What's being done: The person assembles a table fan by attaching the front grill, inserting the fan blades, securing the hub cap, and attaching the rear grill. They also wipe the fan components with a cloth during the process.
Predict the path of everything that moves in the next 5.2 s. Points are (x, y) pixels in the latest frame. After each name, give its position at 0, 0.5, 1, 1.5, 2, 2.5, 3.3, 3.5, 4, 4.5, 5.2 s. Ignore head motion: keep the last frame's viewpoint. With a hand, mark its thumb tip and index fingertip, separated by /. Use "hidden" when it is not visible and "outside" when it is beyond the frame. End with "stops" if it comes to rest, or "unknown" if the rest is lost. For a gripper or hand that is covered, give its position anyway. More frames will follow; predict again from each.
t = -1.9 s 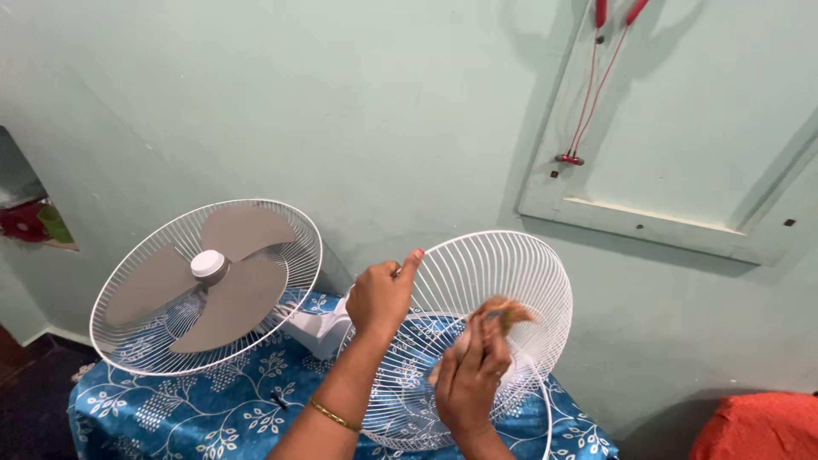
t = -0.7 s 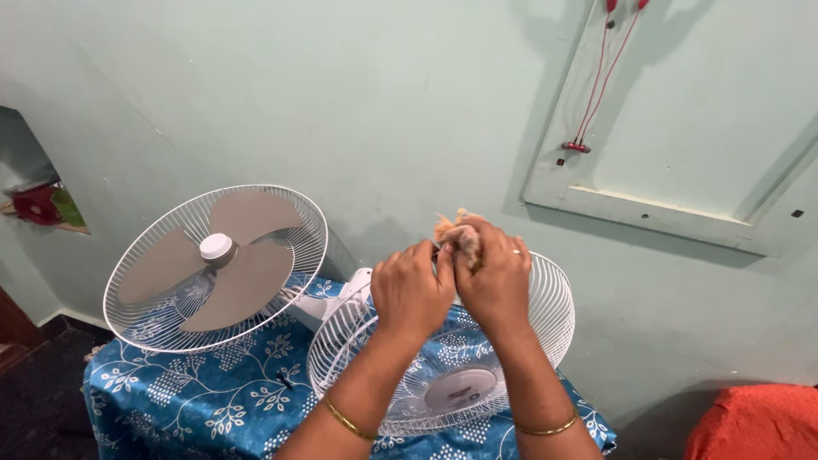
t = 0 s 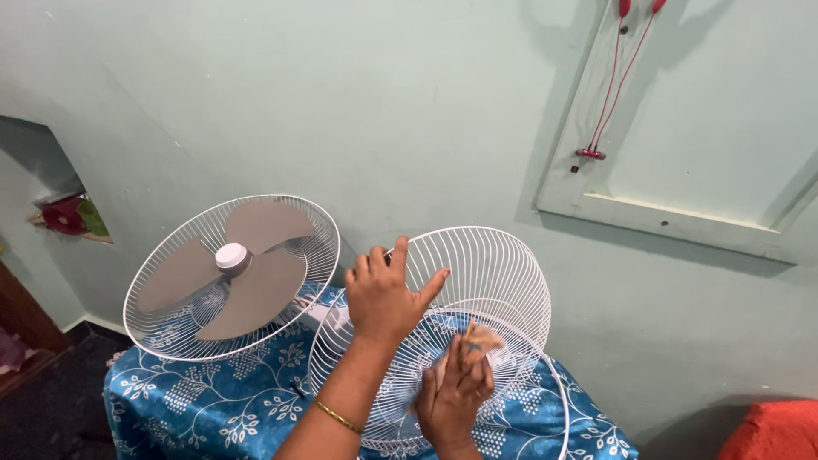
white wire front fan grill: (437, 335) (427, 343) (460, 338) (458, 327) (454, 334) (476, 336) (462, 335) stops
orange-brown wiping cloth: (477, 345) (504, 242) (474, 231) (499, 281) (505, 225) (523, 241) (488, 346) (481, 313) (479, 358) (496, 295) (457, 325)
left hand: (445, 272)/(402, 239) (445, 290)/(399, 249) (454, 270)/(441, 269) (460, 265)/(420, 245) (442, 285)/(409, 257) (467, 262)/(447, 276) (453, 272)/(419, 245) (464, 275)/(430, 245) (463, 272)/(430, 245) (452, 271)/(436, 253) (445, 264)/(428, 248)
right hand: (427, 366)/(458, 335) (507, 234)/(504, 234) (468, 250)/(470, 236) (468, 330)/(482, 296) (502, 236)/(506, 223) (522, 238)/(514, 236) (463, 372)/(468, 347) (464, 347)/(463, 320) (463, 363)/(467, 348) (495, 310)/(499, 291) (448, 324)/(456, 312)

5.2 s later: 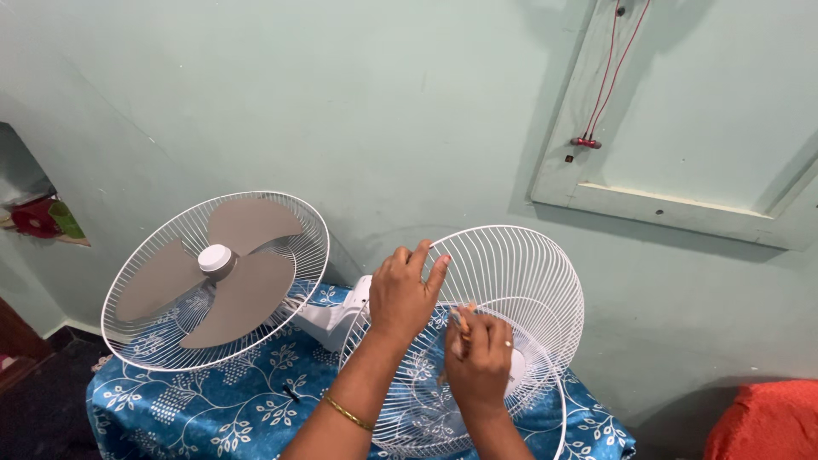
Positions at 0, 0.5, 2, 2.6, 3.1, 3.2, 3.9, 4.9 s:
white wire front fan grill: (465, 337) (466, 360) (472, 361) (508, 372) (472, 348) (472, 344) (468, 326) (417, 258)
orange-brown wiping cloth: (463, 322) (492, 253) (593, 296) (512, 290) (554, 254) (515, 271) (505, 352) (521, 359)
left hand: (448, 260)/(429, 243) (467, 284)/(447, 261) (415, 281)/(399, 297) (492, 292)/(451, 319) (446, 293)/(402, 317) (447, 290)/(402, 309) (462, 316)/(396, 258) (275, 282)/(293, 297)
right hand: (453, 322)/(461, 309) (487, 243)/(500, 236) (590, 257)/(589, 267) (519, 242)/(529, 247) (539, 253)/(550, 251) (490, 278)/(500, 272) (471, 356)/(479, 342) (515, 367)/(535, 355)

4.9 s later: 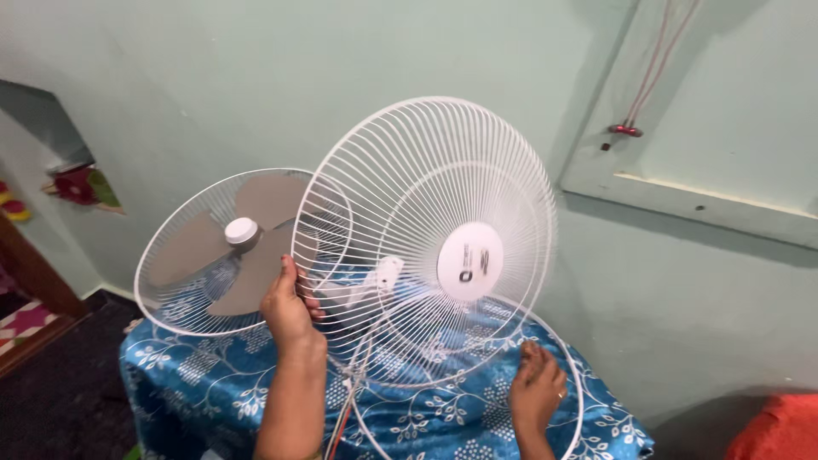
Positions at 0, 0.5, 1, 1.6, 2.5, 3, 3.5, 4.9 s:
white wire front fan grill: (428, 243) (385, 233) (279, 214) (370, 224) (442, 291) (465, 306) (520, 323) (536, 275)
orange-brown wiping cloth: (530, 354) (489, 394) stops
white plastic fan rim ring: (468, 390) (468, 390) (468, 390) (468, 390) (469, 360) (429, 290) (336, 278) (463, 179)
left hand: (283, 259)/(301, 274) (219, 292)/(239, 306) (123, 270)/(141, 264) (270, 247)/(268, 259) (377, 283)/(377, 305) (443, 321)/(415, 308) (381, 262)/(385, 259) (488, 265)/(496, 229)
right hand: (523, 361)/(545, 350) (518, 303)/(507, 294) (386, 245)/(404, 245) (493, 334)/(495, 335) (590, 331)/(586, 339) (506, 205)/(513, 200) (529, 216)/(554, 250) (500, 261)/(515, 236)

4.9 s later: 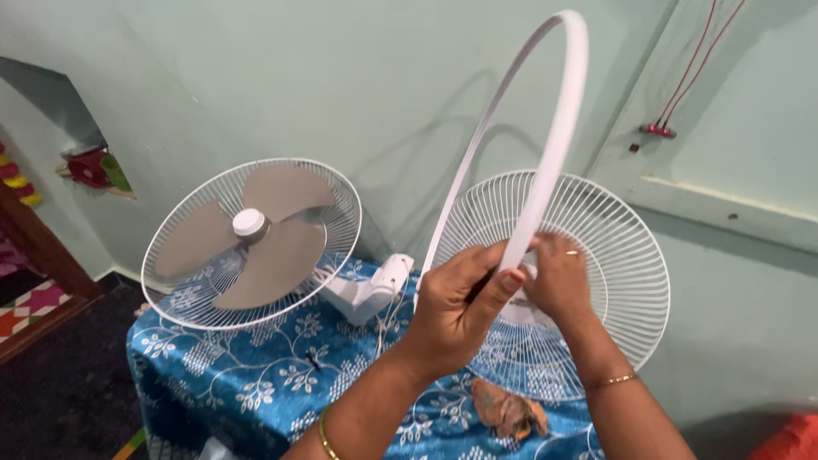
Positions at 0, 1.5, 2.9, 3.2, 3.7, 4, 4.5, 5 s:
white wire front fan grill: (552, 284) (421, 314) stops
orange-brown wiping cloth: (507, 410) (440, 310) (410, 344) (493, 306) (576, 298) (527, 314) (441, 297) (509, 277)
white plastic fan rim ring: (498, 192) outside outside outside (271, 443) outside outside outside
left hand: (516, 281)/(525, 242) (385, 259)/(410, 244) (384, 272)/(400, 316) (357, 266)/(367, 317) (382, 284)/(374, 322) (398, 289)/(392, 323) (355, 293)/(363, 314) (302, 249)/(333, 291)
right hand: (516, 268)/(532, 243) (431, 326)/(462, 304) (463, 330)/(449, 305) (535, 322)/(550, 274) (639, 280)/(593, 262) (655, 298)/(645, 227) (477, 289)/(487, 289) (553, 274)/(559, 269)

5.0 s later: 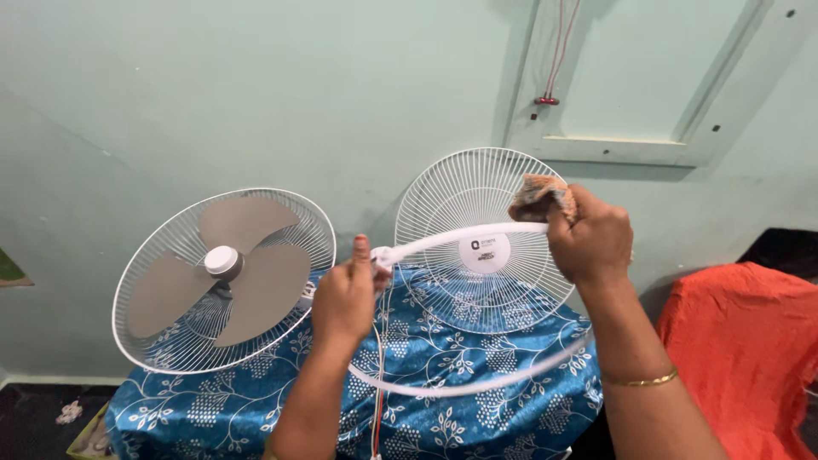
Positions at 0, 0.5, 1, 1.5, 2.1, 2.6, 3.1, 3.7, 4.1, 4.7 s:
orange-brown wiping cloth: (542, 199) (533, 199) (548, 193) (554, 195) (555, 196) (501, 222) (580, 304) (496, 345) stops
white plastic fan rim ring: (470, 309) (464, 303) (484, 313) (497, 325) (477, 328) (477, 338) (433, 312) (379, 282) (321, 318) (232, 258)
left hand: (362, 236)/(384, 269) (368, 244)/(390, 287) (433, 262)/(411, 290) (423, 258)/(421, 263) (419, 258)/(410, 261) (438, 285)/(426, 293) (298, 294)/(313, 306) (221, 332)/(235, 325) (123, 360)/(116, 351) (106, 336)/(107, 331)
right hand: (555, 197)/(555, 194) (545, 200)/(549, 192) (564, 198)/(565, 185) (568, 199)/(571, 185) (569, 202)/(566, 191) (508, 228)/(515, 207) (584, 289)/(591, 295) (502, 244)/(498, 233) (415, 218)/(413, 204) (345, 239)/(348, 222)

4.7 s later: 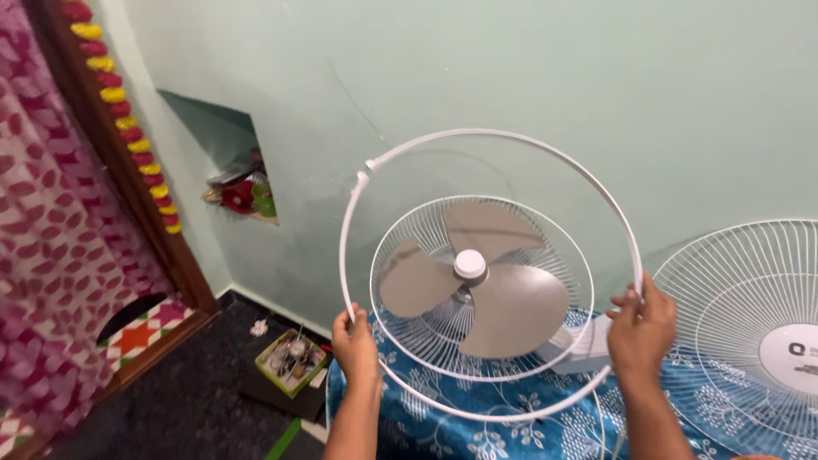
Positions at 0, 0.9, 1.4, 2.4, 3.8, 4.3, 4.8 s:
white plastic fan rim ring: (491, 275) (487, 295) (481, 296) (479, 296) (462, 305) (456, 301) (464, 289)
left hand: (360, 312)/(356, 305) (417, 240)/(401, 226) (447, 212)/(444, 214) (455, 214)/(453, 216) (545, 267)/(574, 244) (560, 258)/(570, 258) (580, 309)/(568, 307)
right hand: (632, 294)/(638, 274) (594, 257)/(594, 250) (592, 261)/(594, 250) (546, 224)/(548, 224) (574, 263)/(576, 267) (588, 317)/(595, 319) (583, 326)/(589, 336)

